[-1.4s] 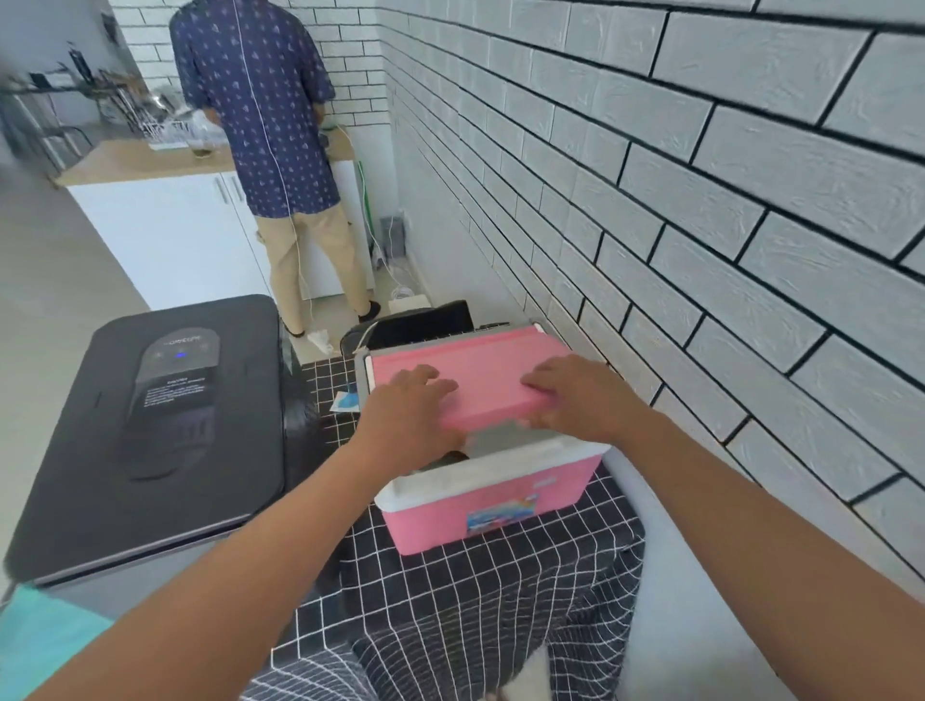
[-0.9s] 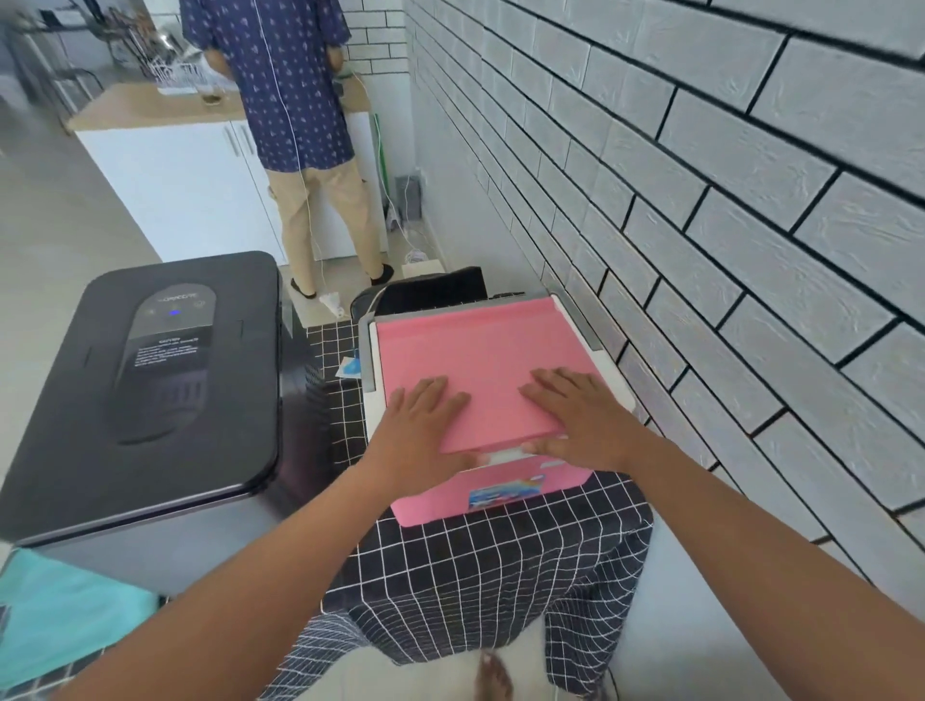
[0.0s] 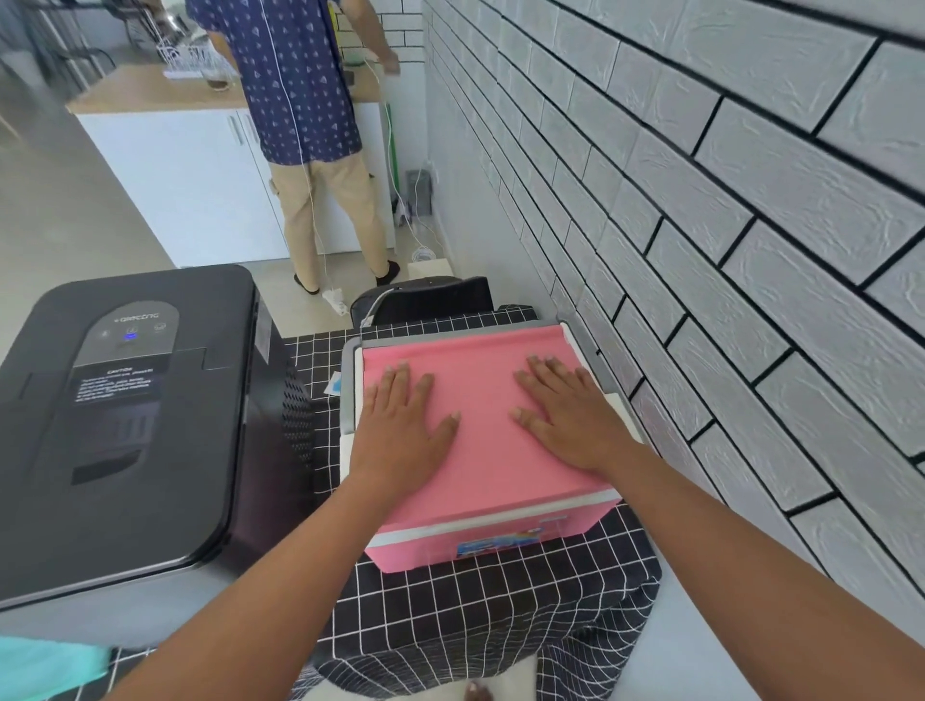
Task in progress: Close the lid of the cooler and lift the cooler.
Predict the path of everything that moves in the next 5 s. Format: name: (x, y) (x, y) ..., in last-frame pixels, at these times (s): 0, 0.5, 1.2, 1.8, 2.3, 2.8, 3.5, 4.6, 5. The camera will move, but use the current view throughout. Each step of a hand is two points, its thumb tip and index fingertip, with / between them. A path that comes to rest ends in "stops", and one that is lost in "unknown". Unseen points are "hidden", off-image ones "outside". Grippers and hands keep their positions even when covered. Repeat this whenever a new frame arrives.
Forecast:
pink and white cooler: (480, 441) (487, 444) (482, 437) (491, 444) (496, 447) (460, 442) outside hidden hidden
left hand: (453, 410)/(426, 369) (471, 389)/(419, 326) (460, 367)/(435, 301) (440, 352)/(456, 320) (444, 360)/(461, 327) (424, 306)/(472, 268) outside unknown
right hand: (517, 407)/(518, 366) (504, 388)/(515, 324) (501, 380)/(508, 289) (526, 340)/(508, 309) (526, 358)/(519, 329) (539, 327)/(540, 285) outside unknown

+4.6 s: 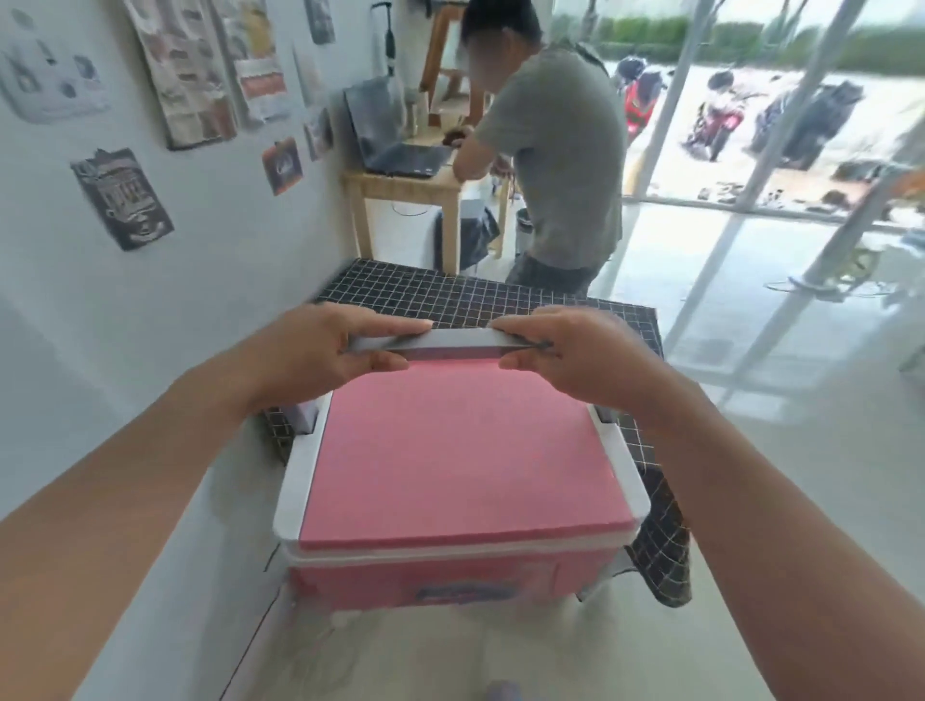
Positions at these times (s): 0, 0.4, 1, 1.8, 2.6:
pink and white cooler: (460, 470) (571, 364) (594, 301) (585, 318) (576, 339)
left hand: (409, 361)/(437, 317) (538, 271)/(561, 245) (574, 247)/(589, 233) (563, 246)/(566, 239) (555, 266)/(553, 274)
right hand: (498, 358)/(488, 311) (611, 275)/(607, 239) (623, 256)/(619, 237) (611, 249)/(612, 257) (604, 268)/(603, 287)

